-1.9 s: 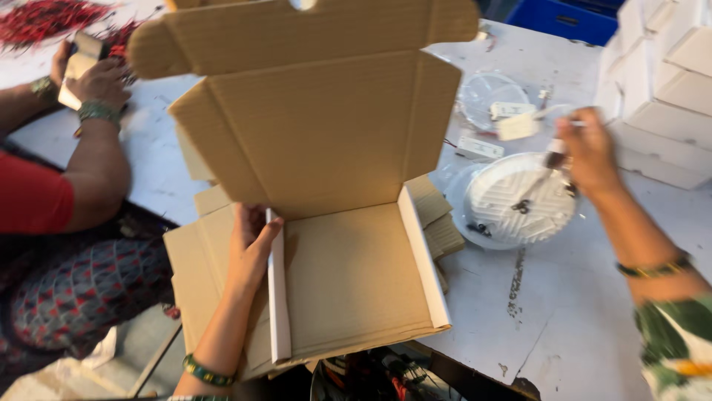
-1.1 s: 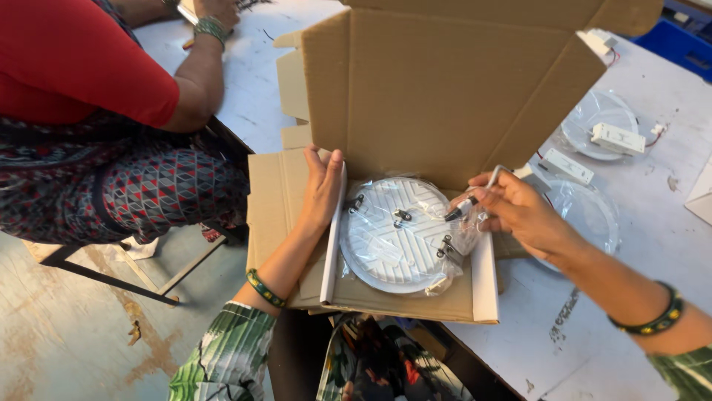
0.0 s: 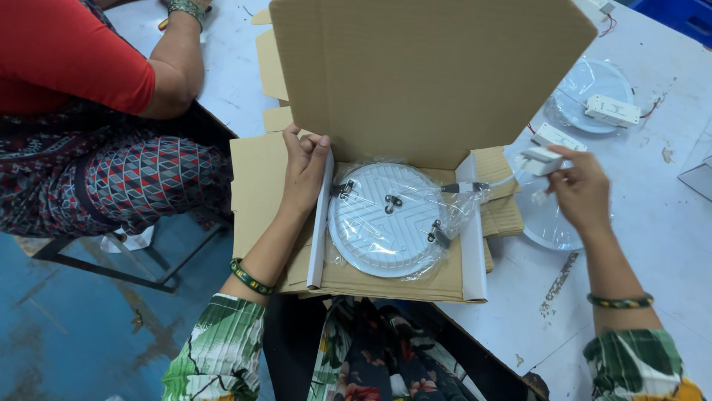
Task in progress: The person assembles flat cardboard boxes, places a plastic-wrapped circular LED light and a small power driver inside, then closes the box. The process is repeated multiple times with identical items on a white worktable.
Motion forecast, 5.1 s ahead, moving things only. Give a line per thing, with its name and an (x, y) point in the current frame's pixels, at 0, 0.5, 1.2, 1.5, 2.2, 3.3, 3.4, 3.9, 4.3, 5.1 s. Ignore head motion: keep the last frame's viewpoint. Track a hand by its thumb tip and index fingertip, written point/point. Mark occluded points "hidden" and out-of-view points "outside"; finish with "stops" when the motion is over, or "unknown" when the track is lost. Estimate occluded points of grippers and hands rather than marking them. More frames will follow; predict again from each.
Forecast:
white cardboard box with brown interior: (400, 165) (403, 168) (401, 168) (394, 176) (394, 177) (395, 172) (394, 172) (392, 170) (391, 162) (398, 137)
small white power driver: (542, 160) (494, 226) (397, 279) (391, 282) (388, 278) (386, 273) (385, 272) (400, 268) stops
left hand: (325, 140)/(308, 122) (328, 139)/(311, 125) (292, 157)/(266, 128) (364, 311)/(363, 268) (373, 290)/(362, 264) (337, 279)/(321, 262) (335, 282)/(324, 260) (273, 185)/(281, 182) (251, 150)/(256, 140) (315, 35)/(343, 35)
right hand: (553, 174)/(553, 151) (507, 215)/(514, 212) (489, 266)/(484, 248) (452, 325)/(442, 275) (439, 320)/(432, 283) (441, 259)/(448, 240) (463, 263)/(465, 233) (445, 276)/(452, 250) (510, 174)/(562, 136) (546, 59)/(487, 59)

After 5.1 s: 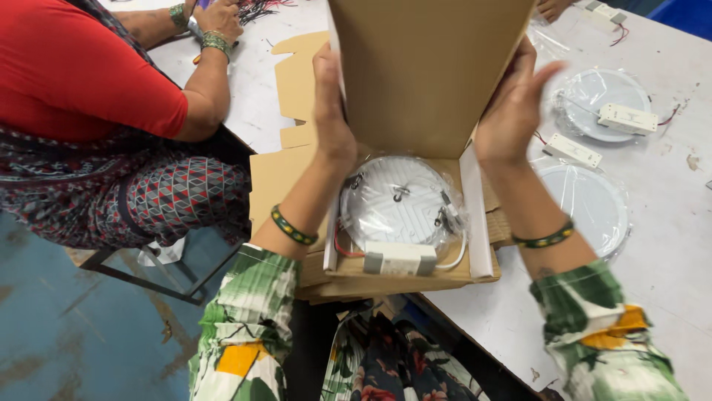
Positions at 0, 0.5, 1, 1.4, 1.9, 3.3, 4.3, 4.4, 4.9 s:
white cardboard box with brown interior: (409, 150) (404, 223) (404, 224) (403, 227) (407, 230) (396, 215) (416, 148) (416, 144) (423, 145)
left hand: (326, 62)/(353, 60) (373, 208)/(381, 195) (368, 220)/(374, 184) (332, 330)/(327, 286) (332, 321)/(319, 283) (322, 298)/(311, 267) (298, 129)/(300, 95) (307, 122)/(305, 86) (315, 132)/(316, 105)
right hand: (548, 67)/(492, 72) (463, 213)/(457, 209) (473, 269)/(460, 234) (497, 337)/(521, 279) (503, 316)/(495, 267) (472, 298)/(484, 265) (551, 100)/(532, 77) (548, 94)/(533, 75) (552, 106)/(532, 98)

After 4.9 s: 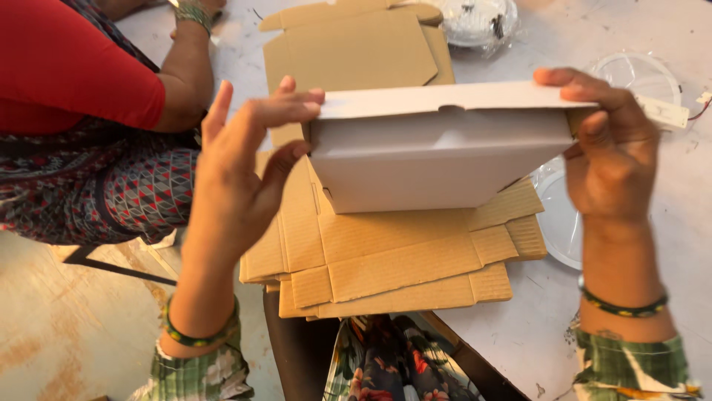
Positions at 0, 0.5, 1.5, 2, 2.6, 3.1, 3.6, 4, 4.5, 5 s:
white cardboard box with brown interior: (434, 150) (444, 166) (433, 159) (418, 161) (417, 182) outside outside outside outside outside
foldable brown and white cardboard box blank: (384, 225) (384, 225) (384, 225) (384, 225) (384, 225) (384, 225) (384, 225) (384, 225) (384, 225) (382, 149)
left hand: (309, 139)/(309, 109) (372, 182)/(331, 128) (361, 61)/(345, 76) (373, 101)/(369, 96) (366, 99)/(358, 91) (270, 230)/(264, 219) (298, 244)/(292, 223) (290, 237)/(291, 228) (291, 250)/(289, 236) (321, 308)/(292, 277)
right hand: (590, 114)/(565, 101) (653, 164)/(574, 130) (498, 52)/(509, 63) (410, 110)/(413, 89) (396, 215)/(394, 100) outside (701, 332)/outside outside (648, 285)/(678, 261) (491, 278)/(524, 235)

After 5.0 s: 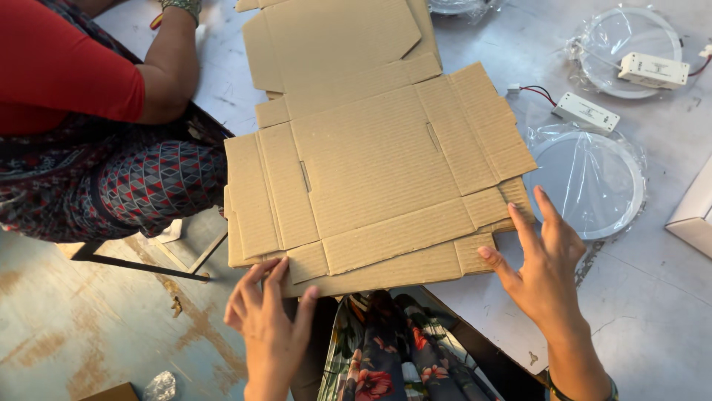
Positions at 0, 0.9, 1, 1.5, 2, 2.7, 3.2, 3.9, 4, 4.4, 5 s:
foldable brown and white cardboard box blank: (362, 128) (375, 157) (374, 157) (372, 157) (376, 165) stops
left hand: (314, 291)/(283, 262) (379, 309)/(364, 282) (371, 307)/(368, 283) (379, 312)/(370, 280) (366, 270)/(348, 248) (287, 125)/(292, 124) (288, 146)/(274, 138) (297, 125)/(307, 128) (282, 122)/(301, 131) (258, 119)/(266, 125) (273, 146)/(296, 140)
right hand: (480, 252)/(512, 208) (487, 268)/(495, 271) (471, 278)/(481, 276) (461, 276)/(462, 270) (441, 248)/(442, 233) (437, 134)/(455, 100) (467, 101)/(460, 90) (450, 116)/(448, 85) (465, 105)/(457, 84) (473, 102)/(459, 119) (450, 135)/(463, 151)

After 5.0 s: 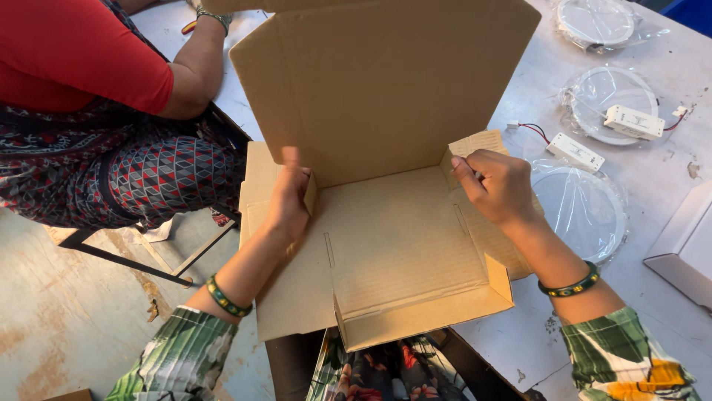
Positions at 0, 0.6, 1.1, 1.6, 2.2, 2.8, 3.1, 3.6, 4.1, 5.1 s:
left hand: (292, 152)/(311, 150) (316, 128)/(319, 112) (339, 148)/(334, 131) (336, 145)/(332, 128) (337, 147)/(331, 128) (333, 141)/(328, 122) (332, 143)/(324, 123) (336, 148)/(331, 130) (344, 157)/(344, 136) (342, 154)/(341, 138)
right hand: (457, 159)/(467, 175) (461, 160)/(465, 164) (549, 178)/(545, 165) (492, 289)/(557, 223) (484, 267)/(534, 213) (480, 273)/(504, 208) (461, 287)/(491, 207) (448, 293)/(457, 253) (480, 339)/(480, 291) (457, 244)/(467, 240)

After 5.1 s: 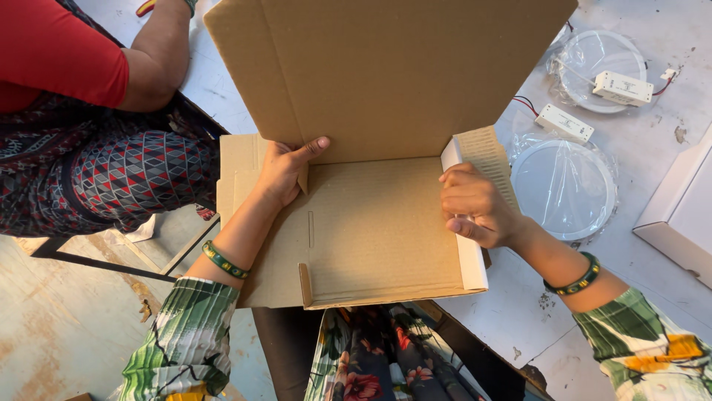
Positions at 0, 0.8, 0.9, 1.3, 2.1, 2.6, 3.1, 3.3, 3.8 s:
foldable brown and white cardboard box blank: (375, 165) (367, 171) (367, 169) (367, 167) (385, 155) (391, 153) (389, 154) (385, 155) (407, 145)
left hand: (324, 140)/(322, 122) (319, 143)/(310, 117) (318, 143)/(311, 118) (318, 143)/(311, 118) (304, 109)/(318, 119) (253, 187)/(247, 171) (269, 290)/(262, 258) (332, 333)/(294, 234) (329, 271)/(358, 214)
right hand: (449, 228)/(459, 222) outside outside outside (332, 277)/(315, 188) (311, 264)/(295, 161) (319, 268)/(288, 148) (338, 266)/(308, 144) (376, 238)/(368, 228)

